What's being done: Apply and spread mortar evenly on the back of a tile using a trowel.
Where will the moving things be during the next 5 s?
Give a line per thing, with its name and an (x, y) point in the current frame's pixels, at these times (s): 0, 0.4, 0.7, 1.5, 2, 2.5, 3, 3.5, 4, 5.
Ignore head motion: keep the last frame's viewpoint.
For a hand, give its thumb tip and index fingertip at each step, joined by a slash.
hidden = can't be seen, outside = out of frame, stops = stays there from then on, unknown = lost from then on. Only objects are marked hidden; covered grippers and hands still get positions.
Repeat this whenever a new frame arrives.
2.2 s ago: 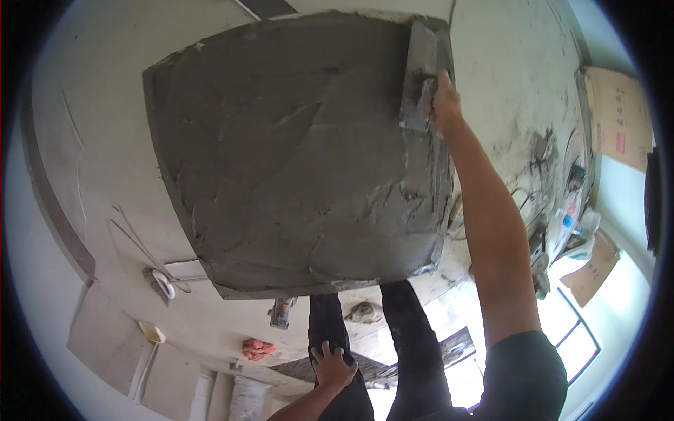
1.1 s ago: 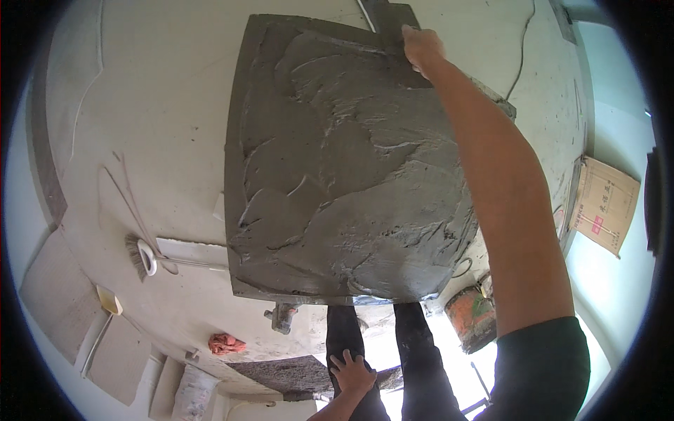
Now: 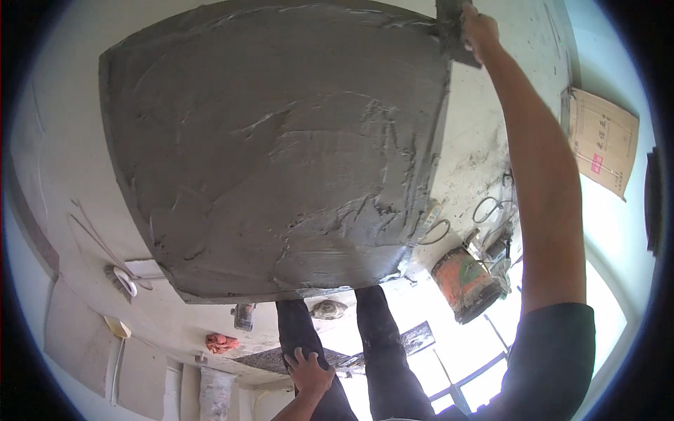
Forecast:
metal mortar trowel: (458, 26) (462, 47) (444, 59) (180, 70) (239, 224) (173, 36) (166, 195) (264, 241) (234, 245) (312, 209)
left hand: (332, 369)/(313, 356) (332, 368)/(313, 354) (325, 369)/(306, 356) (339, 363)/(323, 352) (345, 361)/(327, 348) (344, 361)/(326, 350) unknown
right hand: (462, 5)/(461, 25) (458, 28)/(465, 48) (453, 65)/(448, 74) (151, 73)/(171, 47) (263, 226)/(255, 213) (169, 34)/(178, 14) (168, 189)/(165, 181) (266, 230)/(266, 224) (235, 232)/(236, 224) (331, 200)/(332, 190)

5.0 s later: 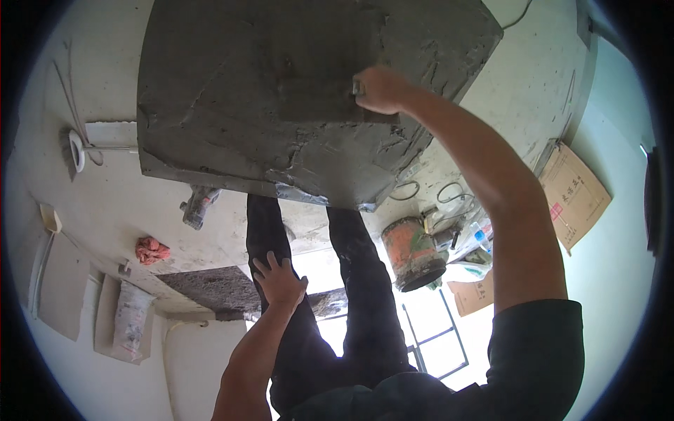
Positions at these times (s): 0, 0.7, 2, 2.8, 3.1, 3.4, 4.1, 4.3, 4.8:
metal mortar trowel: (337, 99) (406, 21) (340, 165) (360, 95) (320, 141) (302, 17) (200, 89) (179, 108) (309, 157)
left hand: (304, 278)/(283, 261) (300, 278)/(279, 261) (283, 280)/(267, 260) (303, 297)/(289, 284) (304, 292)/(288, 278) (308, 293)/(293, 280) stops
right hand: (362, 96)/(363, 90) (411, 39)/(415, 32) (357, 178)/(358, 178) (372, 108)/(374, 106) (347, 139)/(348, 130) (319, 14)/(325, 15) (208, 79)/(206, 69) (175, 96)/(180, 86) (317, 136)/(313, 132)

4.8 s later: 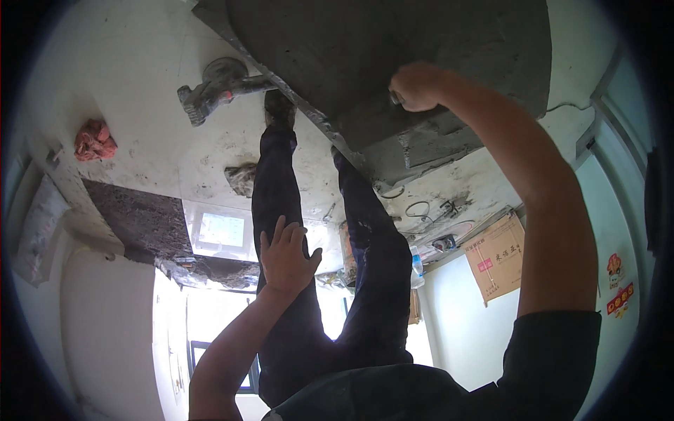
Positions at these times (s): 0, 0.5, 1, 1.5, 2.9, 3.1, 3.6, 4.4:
metal mortar trowel: (383, 114) (400, 113) (352, 128) (411, 74) (411, 137) (374, 175) (394, 143) (468, 90)
left hand: (317, 251)/(303, 231) (297, 253)/(287, 234) (290, 249)/(282, 230) (282, 247)/(273, 227) (276, 240)/(266, 219) (280, 244)/(270, 224) (279, 249)/(271, 230) (277, 243)/(267, 224)
right hand: (410, 101)/(402, 95) (410, 144)/(417, 144) (344, 149)/(358, 145) (390, 86)/(386, 97) (403, 159)/(407, 152) (365, 199)/(369, 190) (384, 168)/(393, 161) (457, 101)/(437, 109)

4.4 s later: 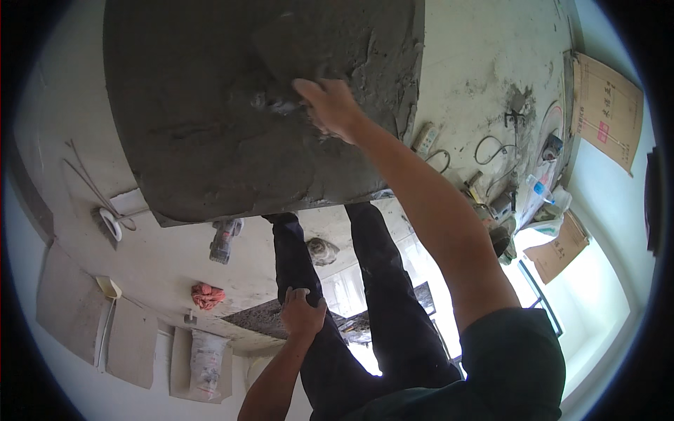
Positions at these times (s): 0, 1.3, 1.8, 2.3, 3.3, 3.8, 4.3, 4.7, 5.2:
metal mortar trowel: (295, 65) (364, 83) (277, 113) (274, 130) (473, 267) (449, 289) (482, 264) (444, 286) (393, 195)
left hand: (320, 302)/(304, 292) (307, 303)/(295, 287) (288, 303)/(276, 288) (295, 304)/(282, 289) (306, 294)/(292, 281) (299, 294)/(288, 281) (297, 297)/(287, 284) (305, 294)/(298, 279) (298, 311)/(291, 299)
right hand: (295, 91)/(306, 110) (360, 101)/(369, 107) (286, 129)/(287, 150) (264, 158)/(261, 160) (462, 269)/(462, 268) (439, 292)/(443, 291) (487, 268)/(478, 266) (450, 293)/(438, 293) (381, 216)/(383, 213)

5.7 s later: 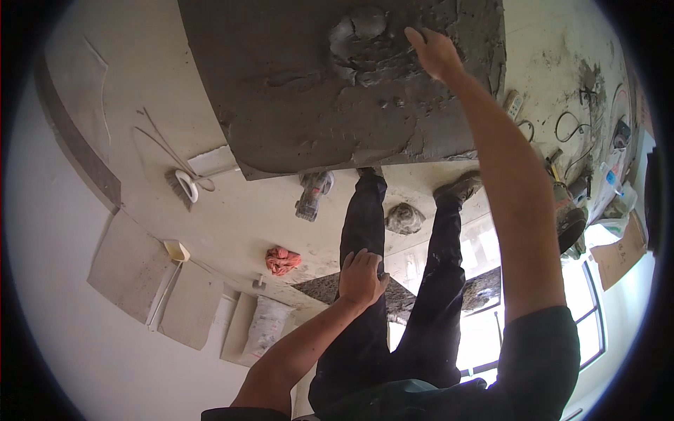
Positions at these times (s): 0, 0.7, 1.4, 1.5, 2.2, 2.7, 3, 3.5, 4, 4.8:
metal mortar trowel: (409, 26) (380, 44) (335, 71) (304, 75) (395, 135) (555, 206) (576, 267) (529, 267) (518, 186) (339, 39)
left hand: (386, 274)/(379, 258) (390, 270)/(383, 255) (390, 266)/(381, 250) (391, 268)/(383, 252) (397, 267)/(390, 254) (395, 258)/(387, 245) (404, 248)/(398, 233) (398, 250)/(391, 234) (386, 270)/(378, 259) (369, 276)/(362, 262)
right hand: (408, 31)/(419, 36) (387, 44)/(405, 38) (337, 86)/(358, 95) (309, 85)/(329, 98) (398, 140)/(405, 151) (526, 216)/(513, 202) (552, 297)/(548, 279) (510, 262)/(516, 260) (497, 207)/(498, 203) (340, 51)/(353, 57)

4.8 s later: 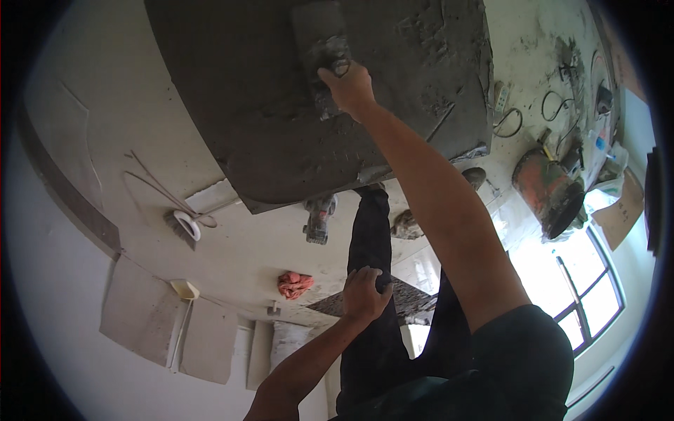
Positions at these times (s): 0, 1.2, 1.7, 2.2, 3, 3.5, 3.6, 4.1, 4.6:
metal mortar trowel: (323, 58) (424, 31) (448, 81) (544, 213) (550, 244) stops
large mortar-coated square tile: (321, 74) (321, 74) (321, 74) (321, 74) (321, 74) (321, 74) (321, 74) (328, 74) (336, 75)
left hand: (389, 285)/(379, 273) (399, 284)/(388, 272) (394, 282)/(383, 269) (381, 275)/(369, 261) (327, 236)/(306, 235) (217, 215)/(213, 214) (205, 213)/(208, 210) (216, 203)/(229, 195) (196, 222)/(212, 211)
right hand: (325, 69)/(337, 73) (412, 37)/(418, 45) (419, 93)/(409, 102) (517, 214)/(513, 215) (476, 196)/(472, 195) (492, 126)/(483, 123) (487, 126)/(479, 121) (497, 127)/(488, 124) (517, 135)/(496, 138)

